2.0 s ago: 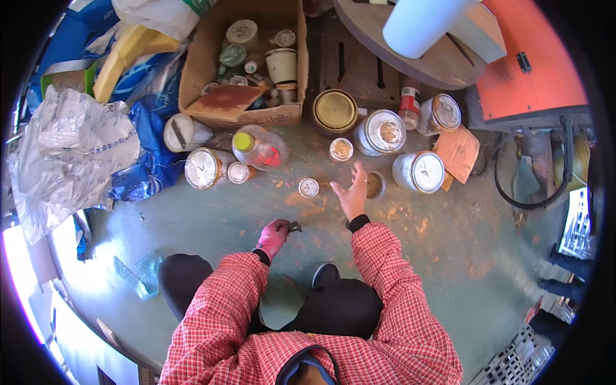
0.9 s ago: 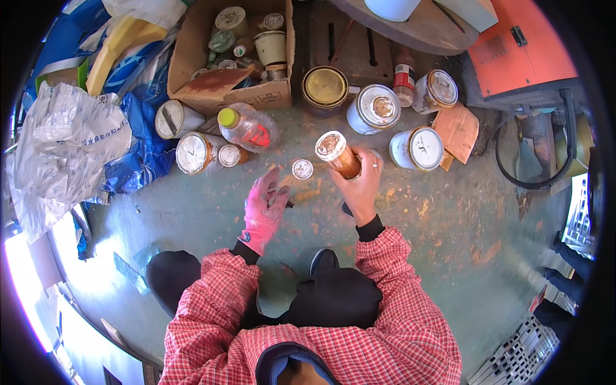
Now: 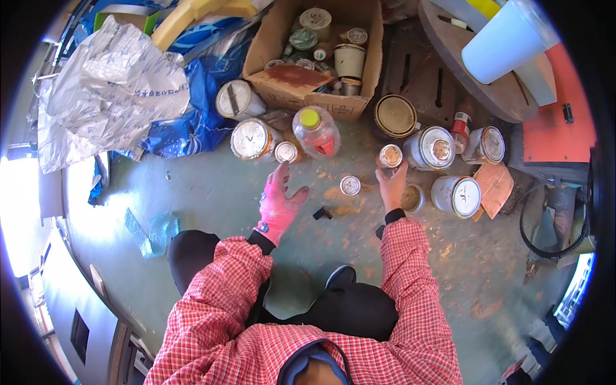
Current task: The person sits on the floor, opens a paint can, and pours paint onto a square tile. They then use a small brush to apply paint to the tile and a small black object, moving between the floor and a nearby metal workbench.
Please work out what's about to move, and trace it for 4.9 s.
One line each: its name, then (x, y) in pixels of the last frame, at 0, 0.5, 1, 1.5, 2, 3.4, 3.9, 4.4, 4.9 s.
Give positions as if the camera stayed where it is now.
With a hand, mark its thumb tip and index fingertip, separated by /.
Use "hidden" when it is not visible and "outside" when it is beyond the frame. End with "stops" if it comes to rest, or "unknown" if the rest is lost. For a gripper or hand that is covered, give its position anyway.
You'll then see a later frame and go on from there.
small red-brown cardboard square: (294, 78) (294, 78) (289, 81) (327, 41) stops
copper paint jar: hidden hidden hidden (287, 63) (293, 69) (275, 32) (312, 55) (304, 49) (287, 50)
stained white jar lid: hidden hidden hidden (286, 59) (291, 68) (264, 16) outside (280, 13) (265, 24)
left hand: (306, 191)/(285, 162) (266, 141)/(238, 107) (375, 184)/(398, 153) (350, 134)/(374, 96) (304, 86)/(304, 42) (334, 90)/(337, 47) (335, 115)/(360, 63) (345, 92)/(352, 47) (329, 110)/(348, 75)
right hand: (378, 169)/(398, 156) (411, 206)/(414, 194) (303, 107)/(309, 83) (340, 39)/(339, 33) (310, 79)/(306, 71) (293, 72)/(319, 23) (309, 36)/(351, 5) (292, 86)/(319, 11) (284, 59)/(300, 29)

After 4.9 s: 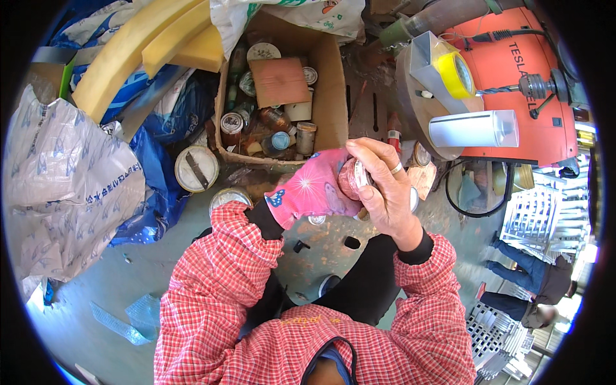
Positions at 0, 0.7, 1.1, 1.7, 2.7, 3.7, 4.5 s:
copper paint jar: (350, 178) (309, 133) (267, 119) hidden (261, 121) stops
stained white jar lid: (363, 176) (313, 125) (265, 117) hidden (258, 114) stops
copper paint jar: (232, 129) (232, 129) (232, 129) (238, 131) (354, 167) (384, 229) (364, 248)
stained white jar lid: (231, 122) (231, 122) (231, 122) (235, 128) (377, 166) (389, 243) (395, 250)
left hand: (363, 208)/(367, 172) (336, 142)/(312, 107) (353, 170)/(354, 121) (352, 172)/(352, 123) (363, 199)/(365, 152) (376, 245)/(391, 215) (359, 260)/(371, 236)
right hand: (353, 191)/(351, 147) (318, 127)/(309, 98) (260, 125)/(259, 108) (236, 134)/(231, 113) (365, 193)/(381, 149) (384, 250)/(389, 238) (355, 265)/(378, 238)

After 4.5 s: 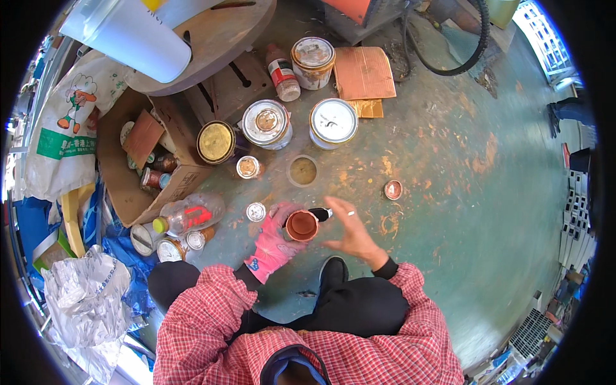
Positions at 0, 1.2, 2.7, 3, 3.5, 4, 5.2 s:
copper paint jar: (301, 225) (394, 93) (402, 219) (400, 218) (398, 212) (398, 210) (407, 199)
large copper-painted square tile: (364, 73) (364, 73) (346, 188) (363, 194) (369, 196) (370, 196) (361, 193)
left hand: (309, 242)/(300, 207) (287, 256)/(279, 241) (326, 219)/(325, 209) (343, 222)/(339, 214) (349, 221)/(346, 214) (348, 222)/(348, 211) (341, 216)/(338, 206)
right hand: (324, 244)/(326, 199) (382, 102)/(390, 92) (403, 219)/(414, 192) (413, 217)/(417, 190) (419, 210)/(416, 185) (419, 207)/(416, 183) (412, 206)/(421, 176)

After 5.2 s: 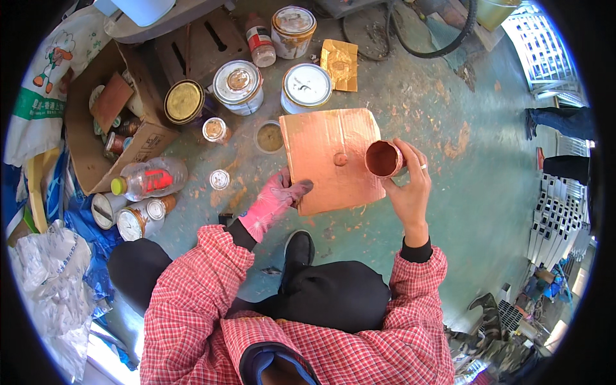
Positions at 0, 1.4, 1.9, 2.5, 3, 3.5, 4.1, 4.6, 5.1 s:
copper paint jar: (384, 159) (387, 123) stops
large copper-painted square tile: (332, 160) (323, 161) (325, 159) (328, 155) (320, 155) stops
left hand: (311, 182)/(307, 173) (302, 168)/(299, 162) (305, 167)/(301, 162) (326, 162)/(306, 139) (208, 229)/(202, 207) outside/(160, 378) outside/(110, 383) outside outside
right hand: (386, 175)/(397, 142) (374, 134)/(389, 124) (365, 178)/(369, 159) (379, 178)/(381, 171) (303, 246)/(326, 254) (245, 314)/(249, 307) (103, 271)/(108, 264) unknown

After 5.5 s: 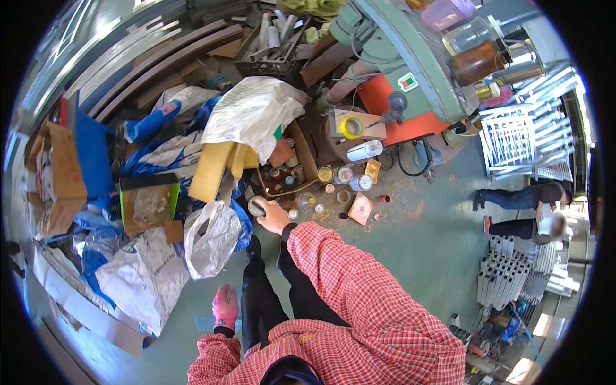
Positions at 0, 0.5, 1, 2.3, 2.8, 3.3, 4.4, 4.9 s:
white woven sack with green print: (252, 114) (252, 114) (252, 94) (265, 126) stops
small beige-stained jar: (299, 172) (299, 172) (299, 172) (299, 172) (299, 173) (298, 155) hidden hidden
left hand: (233, 291)/(228, 285) (264, 274)/(260, 270) (257, 275)/(253, 270) (261, 257)/(256, 249) (264, 250)/(260, 241) (268, 247)/(263, 238) (267, 243)/(263, 235) (269, 249)/(266, 242)
right hand: (259, 219)/(259, 198) (255, 190)/(252, 170) (259, 97)/(263, 92) (291, 179)/(300, 175) (296, 176)/(297, 172) (294, 160)/(300, 151) (297, 186)/(299, 186) (307, 180)/(308, 179)

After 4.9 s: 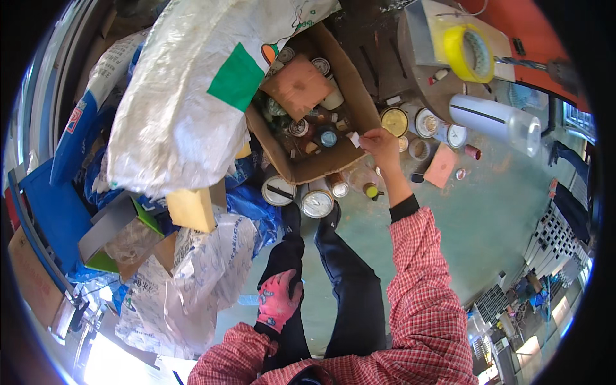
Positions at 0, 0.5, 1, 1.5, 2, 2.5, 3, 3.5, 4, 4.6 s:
small white applicator pad: (354, 140) (387, 161) (334, 306) (417, 253) (417, 253) (360, 201) (392, 218) (447, 266) (483, 209) (478, 218)
left hand: (298, 285)/(293, 272) (297, 293)/(292, 282) (329, 318)/(328, 310) (385, 324)/(384, 320) (375, 264)/(368, 258) (344, 199)/(332, 191) (371, 203)/(370, 198) (441, 256)/(434, 238) (427, 190)/(425, 188) (428, 171)/(424, 169)
right hand: (361, 138)/(362, 135) (391, 166)/(387, 150) (341, 306)/(340, 303) (406, 318)/(405, 317) (428, 285)/(427, 281) (413, 220)/(412, 217) (403, 213)/(402, 206) (434, 246)/(436, 244) (477, 204)/(476, 198) (473, 212)/(471, 207)

